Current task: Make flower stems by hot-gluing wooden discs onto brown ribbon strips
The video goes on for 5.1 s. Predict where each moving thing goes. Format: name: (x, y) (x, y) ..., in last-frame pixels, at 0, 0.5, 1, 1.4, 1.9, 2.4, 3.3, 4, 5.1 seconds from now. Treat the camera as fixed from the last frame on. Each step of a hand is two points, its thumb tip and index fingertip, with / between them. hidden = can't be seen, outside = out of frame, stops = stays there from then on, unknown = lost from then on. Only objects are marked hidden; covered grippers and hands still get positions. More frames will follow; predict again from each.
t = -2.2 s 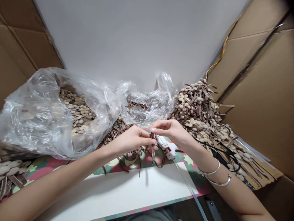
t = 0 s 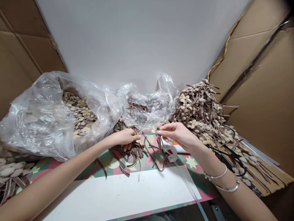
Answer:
brown ribbon strip: (159, 141) (153, 148) (152, 150) (153, 150) (153, 150) (153, 147) (151, 145) (152, 144) (153, 139)
beige flower-shaped disc: hidden (142, 133) (147, 139) (148, 138) (149, 132) (148, 131) (149, 133) (151, 135) (154, 129)
left hand: (146, 137)/(133, 147) (145, 128)/(138, 134) (150, 133)/(143, 141) (153, 134)/(145, 138) (151, 134)/(147, 129) (149, 133)/(147, 127) (150, 136)/(150, 131) (150, 137)/(151, 131) (152, 129)/(155, 130)
right hand: (159, 133)/(159, 136) (152, 142)/(155, 135) (150, 143)/(158, 133) (151, 142)/(159, 134) (152, 143)/(161, 136) (156, 140)/(160, 134) (152, 139)/(153, 141) (154, 134)/(153, 137) (159, 126)/(157, 130)

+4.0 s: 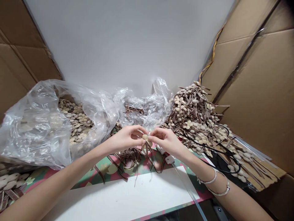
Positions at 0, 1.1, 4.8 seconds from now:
white hot glue gun: (167, 155) (167, 155) (184, 130)
beige flower-shaped disc: (147, 138) (149, 132) hidden
left hand: (146, 140)/(147, 134) (147, 132)/(151, 133) (76, 129)/(81, 127)
right hand: (150, 137)/(149, 140) (155, 129)/(153, 132) (179, 140)/(178, 141)

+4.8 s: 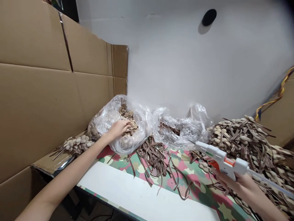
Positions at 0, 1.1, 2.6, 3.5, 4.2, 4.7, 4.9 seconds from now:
white hot glue gun: (224, 162) (187, 167) (189, 170) stops
left hand: (130, 126)/(131, 127) (156, 149)/(158, 156) (156, 148)/(159, 155) (158, 150)/(159, 157) (156, 149)/(158, 155) (156, 148)/(158, 150) (154, 145)/(156, 150)
right hand: (215, 170)/(214, 172) (180, 175)/(183, 179) (182, 177)/(185, 182) (182, 175)/(187, 185) (183, 176)/(188, 186) (186, 175)/(187, 178) (195, 173)/(193, 172)

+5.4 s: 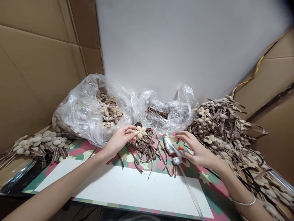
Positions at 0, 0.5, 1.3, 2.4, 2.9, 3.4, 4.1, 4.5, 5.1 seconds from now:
beige flower-shaped disc: (141, 132) (147, 141) (141, 139) (181, 140) (178, 148) (177, 149) (171, 148) (179, 143) (179, 145)
brown ribbon strip: hidden hidden (169, 135) (172, 133) (171, 135) (172, 136) (173, 134) (172, 149) (174, 134)
left hand: (139, 132)/(140, 129) (144, 140)/(145, 142) (141, 140)/(140, 142) (178, 139)/(177, 141) (176, 146)/(175, 147) (175, 147)/(176, 148) (168, 146)/(169, 146) (175, 141)/(174, 141) (175, 144)/(175, 143)
right hand: (183, 150)/(174, 139) (152, 145)/(156, 146) (175, 135)/(177, 137) (172, 127)/(171, 127) (172, 128)/(170, 127) (172, 127)/(171, 125) (175, 126)/(174, 124) (173, 129)/(172, 127) (175, 131)/(171, 131)

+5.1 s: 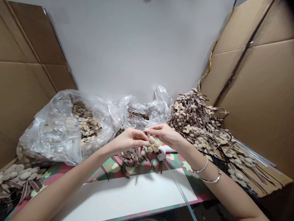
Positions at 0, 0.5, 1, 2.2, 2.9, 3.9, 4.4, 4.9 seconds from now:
beige flower-shaped disc: (153, 145) (154, 147) (155, 147) (145, 129) (146, 129) (145, 130) (145, 130) (145, 135)
brown ribbon strip: (148, 136) (147, 136) (147, 135) (150, 143) (150, 144) (150, 141) (149, 141) (150, 143)
left hand: (150, 144)/(151, 144) (150, 146)/(153, 146) (151, 145)/(152, 145) (143, 130)/(142, 132) (147, 134)/(146, 125) (145, 132)/(144, 129) (145, 133)/(145, 130) (147, 137)/(147, 136)
right hand: (148, 133)/(146, 134) (146, 132)/(145, 132) (147, 131)/(146, 132) (148, 136)/(154, 129) (147, 137)/(155, 129) (150, 134)/(150, 135) (150, 130)/(149, 132) (148, 133)/(148, 136)

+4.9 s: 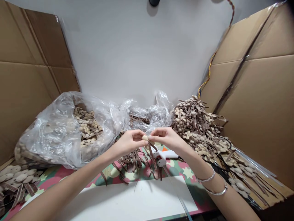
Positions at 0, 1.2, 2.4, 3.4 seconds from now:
beige flower-shaped disc: (146, 139) (146, 141) (167, 108) hidden
brown ribbon strip: (151, 149) (149, 150) (165, 117) hidden
left hand: (148, 142)/(148, 140) (143, 139)/(139, 145) (147, 156)/(150, 154) (82, 132)/(81, 113)
right hand: (150, 138)/(150, 141) (148, 137)/(148, 138) (173, 107)/(171, 105) (177, 158)/(161, 150)

